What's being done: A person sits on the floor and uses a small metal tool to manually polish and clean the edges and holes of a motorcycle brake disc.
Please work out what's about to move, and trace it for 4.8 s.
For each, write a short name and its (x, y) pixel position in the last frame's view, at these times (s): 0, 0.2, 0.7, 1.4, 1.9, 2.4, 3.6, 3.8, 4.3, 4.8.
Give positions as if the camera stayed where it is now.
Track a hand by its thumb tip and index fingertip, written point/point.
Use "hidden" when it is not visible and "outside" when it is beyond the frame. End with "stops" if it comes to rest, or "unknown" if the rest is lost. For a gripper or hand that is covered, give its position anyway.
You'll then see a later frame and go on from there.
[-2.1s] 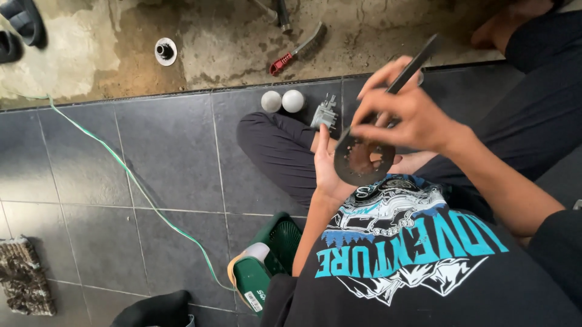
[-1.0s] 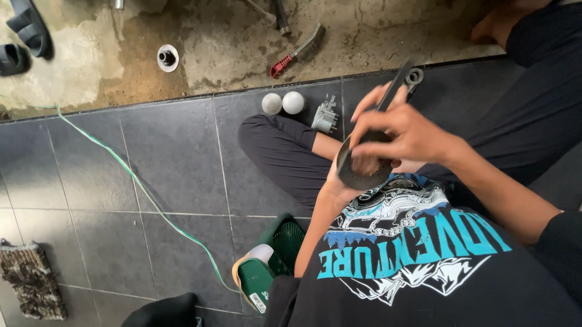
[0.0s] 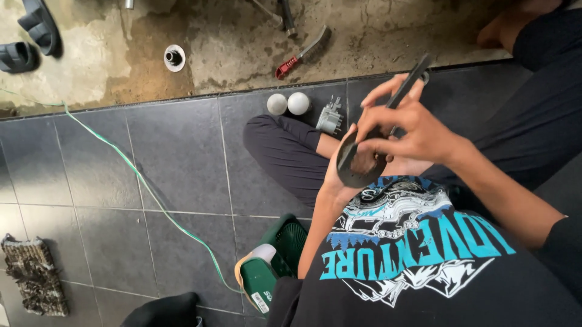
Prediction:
long flat metal file: (385, 112) (368, 130) (367, 135) (369, 122) (366, 141) (377, 108) (371, 110) (364, 127) (367, 126) (363, 116)
left hand: (344, 127)/(370, 129) (344, 128)/(370, 129) (340, 129)/(367, 129) (344, 132)/(372, 131) (347, 139)/(365, 131) (349, 141)/(367, 134) (319, 158)/(337, 156) (319, 158)/(337, 157) (320, 160)/(339, 159) (340, 158)/(361, 158)
right hand: (360, 158)/(359, 148) (355, 164)/(354, 158) (352, 168)/(351, 160) (355, 152)/(355, 145) (356, 169)/(355, 163) (360, 145)/(357, 137) (356, 143)/(355, 135) (351, 155)/(350, 148) stops

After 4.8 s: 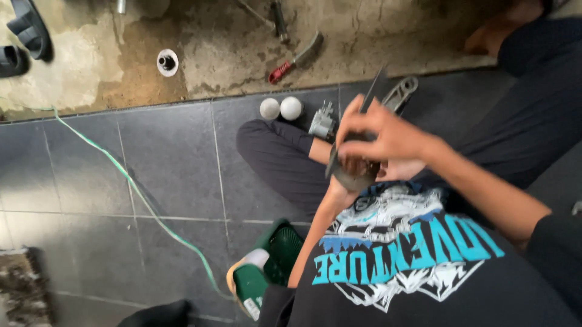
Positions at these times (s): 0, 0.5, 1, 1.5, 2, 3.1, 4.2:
dark round metal disc with toothed hole: (356, 162) (355, 162) (361, 169) (369, 169) (367, 163) (373, 158) (376, 157)
long flat metal file: (356, 121) (360, 119) (359, 129) (357, 140) (374, 118) (363, 138) (371, 140)
left hand: (333, 162)/(353, 162) (354, 150)/(379, 150) (367, 158)/(386, 154) (373, 158)/(392, 154) (375, 154)/(393, 150) (376, 150)/(400, 141) (375, 142)/(397, 129)
right hand: (342, 162)/(343, 155) (346, 154)/(346, 148) (349, 160)/(347, 152) (350, 169)/(352, 164) (355, 156)/(356, 151) (350, 168)/(351, 162) (363, 168)/(363, 159)

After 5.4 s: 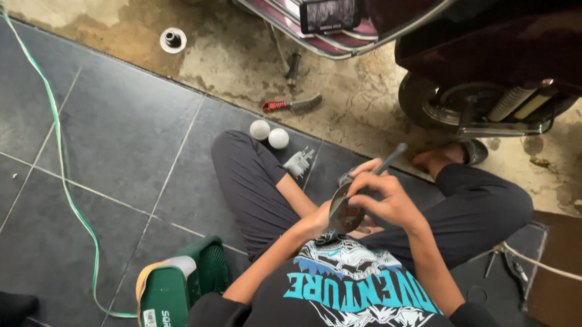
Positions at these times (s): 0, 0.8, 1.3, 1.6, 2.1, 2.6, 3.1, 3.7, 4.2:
long flat metal file: (366, 183) (359, 193) (370, 177) (363, 186) (371, 175) (359, 182) (360, 181) (359, 181) (373, 169)
left hand: (350, 193)/(365, 198) (356, 196)/(372, 202) (350, 195)/(368, 212) (354, 196)/(369, 203) (352, 191)/(364, 197) (356, 195)/(370, 203) (357, 198)/(369, 208) stops

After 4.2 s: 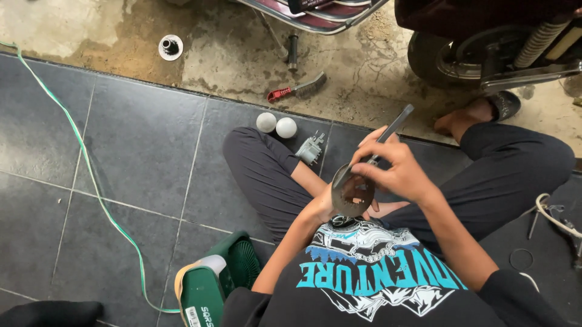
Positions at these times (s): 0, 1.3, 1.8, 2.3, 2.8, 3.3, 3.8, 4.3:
dark round metal disc with toothed hole: (353, 190) (341, 188) (342, 183) (341, 189) (344, 186) (344, 187) (339, 191) (346, 189)
long flat metal file: (374, 147) (354, 165) (371, 139) (353, 166) (371, 147) (366, 152) (352, 163) (377, 144)
left hand: (364, 179)/(380, 186) (354, 173)/(370, 179) (352, 174)/(369, 179) (351, 173)/(368, 178) (350, 171)/(367, 176) stops
right hand: (351, 176)/(352, 171) (339, 189)/(339, 183) (349, 171)/(350, 164) (340, 190)/(342, 182) (347, 179)/(348, 171) (347, 179)/(349, 173) (338, 188)/(339, 181) (352, 177)/(354, 171)

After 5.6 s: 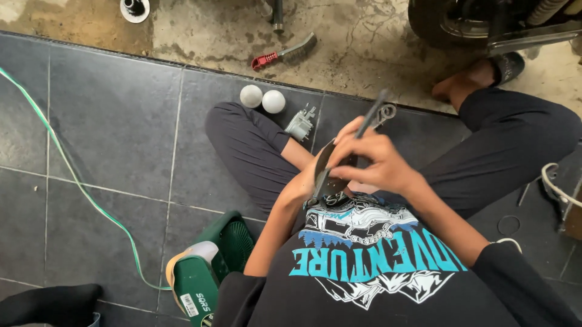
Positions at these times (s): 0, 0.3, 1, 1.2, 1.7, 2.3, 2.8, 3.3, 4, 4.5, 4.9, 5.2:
long flat metal file: (350, 145) (376, 115) (378, 120) (369, 128) (355, 135) (355, 137) (376, 117) (359, 132) (375, 113) (360, 132) (381, 112) (373, 119)
left hand: (348, 175)/(359, 148) (346, 158)/(359, 146) (339, 144)/(362, 143) (342, 149)/(360, 142) (349, 158)/(364, 151) (352, 155)/(366, 150) (351, 153)/(362, 143) (347, 159)/(357, 142) (355, 172)/(358, 137) (350, 156)/(364, 148) (353, 169)/(355, 135) (354, 168)/(360, 139)
right hand: (332, 171)/(334, 162) (343, 146)/(349, 138) (342, 156)/(348, 147) (343, 157)/(348, 148) (331, 162)/(335, 155) (332, 163)/(338, 154) (340, 148)/(346, 139) (333, 160)/(338, 152) (342, 147)/(348, 137) (335, 163)/(341, 153) (346, 146)/(353, 136) (342, 151)/(348, 142)

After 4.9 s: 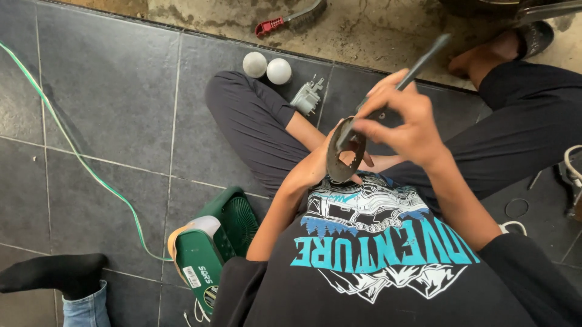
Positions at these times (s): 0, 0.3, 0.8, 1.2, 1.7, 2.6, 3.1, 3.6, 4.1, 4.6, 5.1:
dark round metal disc with toothed hole: (346, 150) (345, 149) (349, 152) (352, 146) (355, 150) (346, 152) (346, 148) (345, 148) (344, 147) (340, 149) (335, 142)
long flat metal file: (393, 91) (384, 99) (379, 109) (422, 98) (400, 99) (373, 117) (381, 102) (383, 96) (373, 108) (368, 118) (378, 93)
left hand: (360, 154)/(364, 117) (361, 153)/(369, 121) (360, 146)/(374, 133) (359, 144)/(377, 124) (371, 157)/(380, 129) (355, 134)/(371, 136) (346, 134)/(367, 125) (353, 137)/(362, 116) (358, 159)/(352, 114) (352, 152)/(347, 112) (338, 136)/(347, 110)
right hand: (354, 129)/(361, 118) (349, 135)/(356, 124) (346, 142)/(354, 131) (371, 135)/(384, 123) (351, 140)/(360, 129) (342, 149)/(350, 139) (346, 135)/(354, 125) (346, 130)/(353, 120) (340, 141)/(348, 131) (340, 148)/(345, 138) (342, 126)/(348, 118)

